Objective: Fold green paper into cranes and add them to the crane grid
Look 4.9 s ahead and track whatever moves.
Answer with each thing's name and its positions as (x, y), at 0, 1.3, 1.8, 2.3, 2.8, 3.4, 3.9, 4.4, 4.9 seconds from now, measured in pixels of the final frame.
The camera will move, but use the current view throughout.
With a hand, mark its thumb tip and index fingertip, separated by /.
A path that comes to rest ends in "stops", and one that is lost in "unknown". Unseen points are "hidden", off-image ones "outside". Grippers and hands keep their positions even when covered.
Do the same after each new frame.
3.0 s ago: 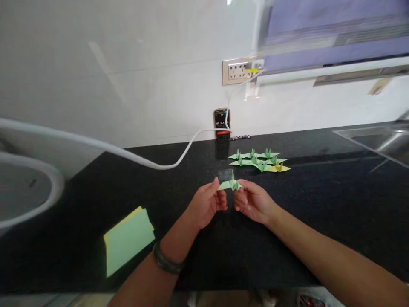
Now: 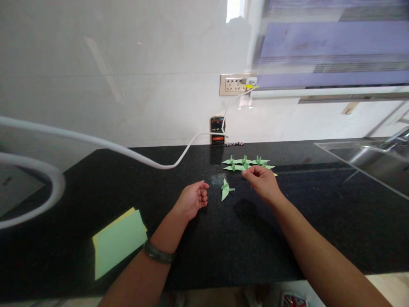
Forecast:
light green paper crane: (226, 190) (236, 174) stops
light green paper sheet: (120, 242) (120, 242) (120, 242) (120, 242) (120, 242) (120, 242) (129, 236) (128, 251) (128, 257)
left hand: (204, 182)/(208, 187) (208, 184)/(209, 187) (208, 184)/(209, 187) (207, 184)/(209, 186) (207, 184)/(209, 187) (206, 179)/(206, 183) (130, 252)/(131, 221) (129, 269)/(130, 243) (119, 287)/(129, 270)
right hand: (245, 172)/(247, 177) (246, 175)/(242, 177) (241, 172)/(239, 174) (240, 170)/(242, 174) (238, 178)/(240, 182) (219, 191)/(223, 194) (218, 197)/(222, 203) (218, 200)/(220, 205) (218, 201)/(219, 205)

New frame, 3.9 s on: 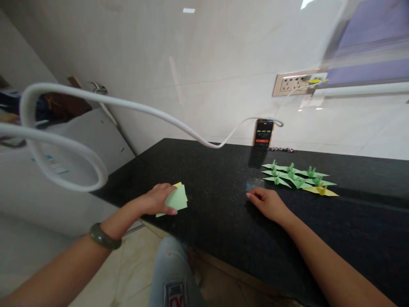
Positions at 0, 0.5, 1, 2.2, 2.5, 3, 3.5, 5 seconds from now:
light green paper sheet: (176, 200) (174, 209) (173, 212) (170, 199) (169, 199) (166, 170) (251, 196) (256, 178)
left hand: (175, 210)/(178, 190) (173, 220)/(176, 204) (166, 227)/(172, 221) (170, 201)/(169, 203) (167, 201)/(165, 204) (166, 180)/(167, 180) (247, 209)/(245, 195) (253, 180)/(258, 175)

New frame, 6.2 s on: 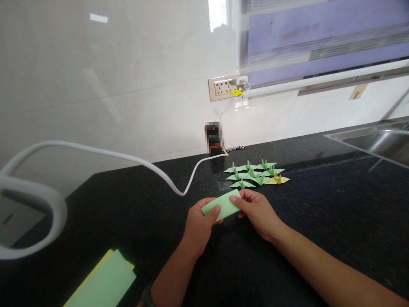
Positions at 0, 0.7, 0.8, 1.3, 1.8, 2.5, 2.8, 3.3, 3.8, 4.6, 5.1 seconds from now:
light green paper sheet: (222, 206) (223, 206) (223, 206) (223, 206) (223, 207) (225, 213) (229, 216) (227, 213) (222, 207) (225, 214) (225, 215)
left hand: (220, 206)/(219, 201) (221, 206)/(221, 202) (221, 206)/(221, 203) (220, 206)/(218, 198) (219, 207)/(218, 198) (219, 207)/(220, 203) (224, 211)/(226, 213) (222, 209)/(223, 213) (217, 205)/(218, 207) (220, 213)/(223, 215) (219, 210)/(221, 210)
right hand: (233, 197)/(233, 203) (234, 196)/(233, 204) (234, 195)/(233, 203) (234, 196)/(234, 204) (234, 195)/(234, 204) (230, 203)/(233, 209) (231, 202)/(232, 208) (228, 206)/(226, 203) (231, 202)/(232, 208) (232, 211)/(227, 214) (231, 211)/(228, 214)

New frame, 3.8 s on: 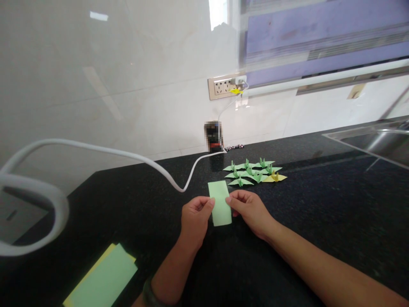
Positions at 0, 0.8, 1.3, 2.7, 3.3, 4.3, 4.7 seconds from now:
light green paper sheet: (220, 203) (223, 210) (222, 211) (210, 210) (218, 205) (221, 207) (221, 207)
left hand: (215, 201)/(216, 203) (218, 208)/(221, 210) (217, 206)/(219, 206) (207, 196)/(213, 195) (220, 205)/(223, 197) (221, 204)/(224, 206) (221, 204)/(224, 206)
right hand: (229, 198)/(229, 204) (229, 207)/(225, 209) (229, 207)/(226, 209) (225, 221)/(215, 218) (228, 202)/(229, 207) (225, 201)/(226, 200) (226, 200)/(226, 205)

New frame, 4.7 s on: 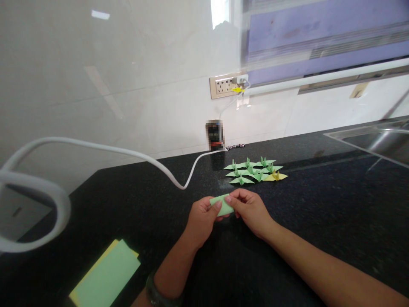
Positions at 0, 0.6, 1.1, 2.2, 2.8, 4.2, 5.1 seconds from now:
left hand: (222, 202)/(226, 204) (217, 202)/(220, 207) (216, 202)/(218, 205) (215, 200)/(217, 203) (218, 202)/(221, 204) (221, 203)/(222, 206) (223, 205)/(226, 212)
right hand: (227, 198)/(228, 202) (225, 206)/(227, 205) (224, 210)/(226, 212) (227, 203)/(225, 209) (229, 205)/(228, 209) (230, 195)/(230, 202) (227, 200)/(228, 207)

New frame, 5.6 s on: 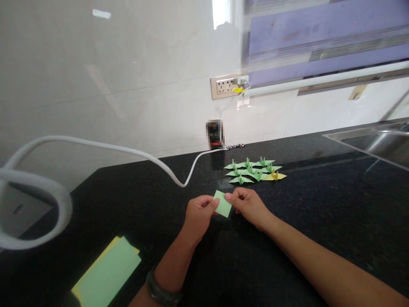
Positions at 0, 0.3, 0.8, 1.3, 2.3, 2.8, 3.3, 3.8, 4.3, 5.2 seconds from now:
light green paper sheet: (223, 204) (225, 205) (224, 204) (220, 201) (228, 205) (220, 212) (224, 209) (217, 212) stops
left hand: (220, 200)/(222, 205) (221, 201)/(223, 206) (220, 198)/(221, 209) (217, 198)/(220, 205) (221, 201)/(224, 194) (219, 203)/(222, 201) (222, 204)/(225, 206) (217, 200)/(223, 202) (215, 201)/(222, 201) (219, 202)/(221, 205)
right hand: (227, 197)/(232, 205) (224, 200)/(229, 207) (227, 196)/(228, 207) (228, 194)/(232, 205) (230, 193)/(227, 203) (224, 216)/(221, 195) (229, 199)/(224, 197) (230, 204)/(219, 200) (231, 211)/(218, 206) (226, 210)/(218, 206)

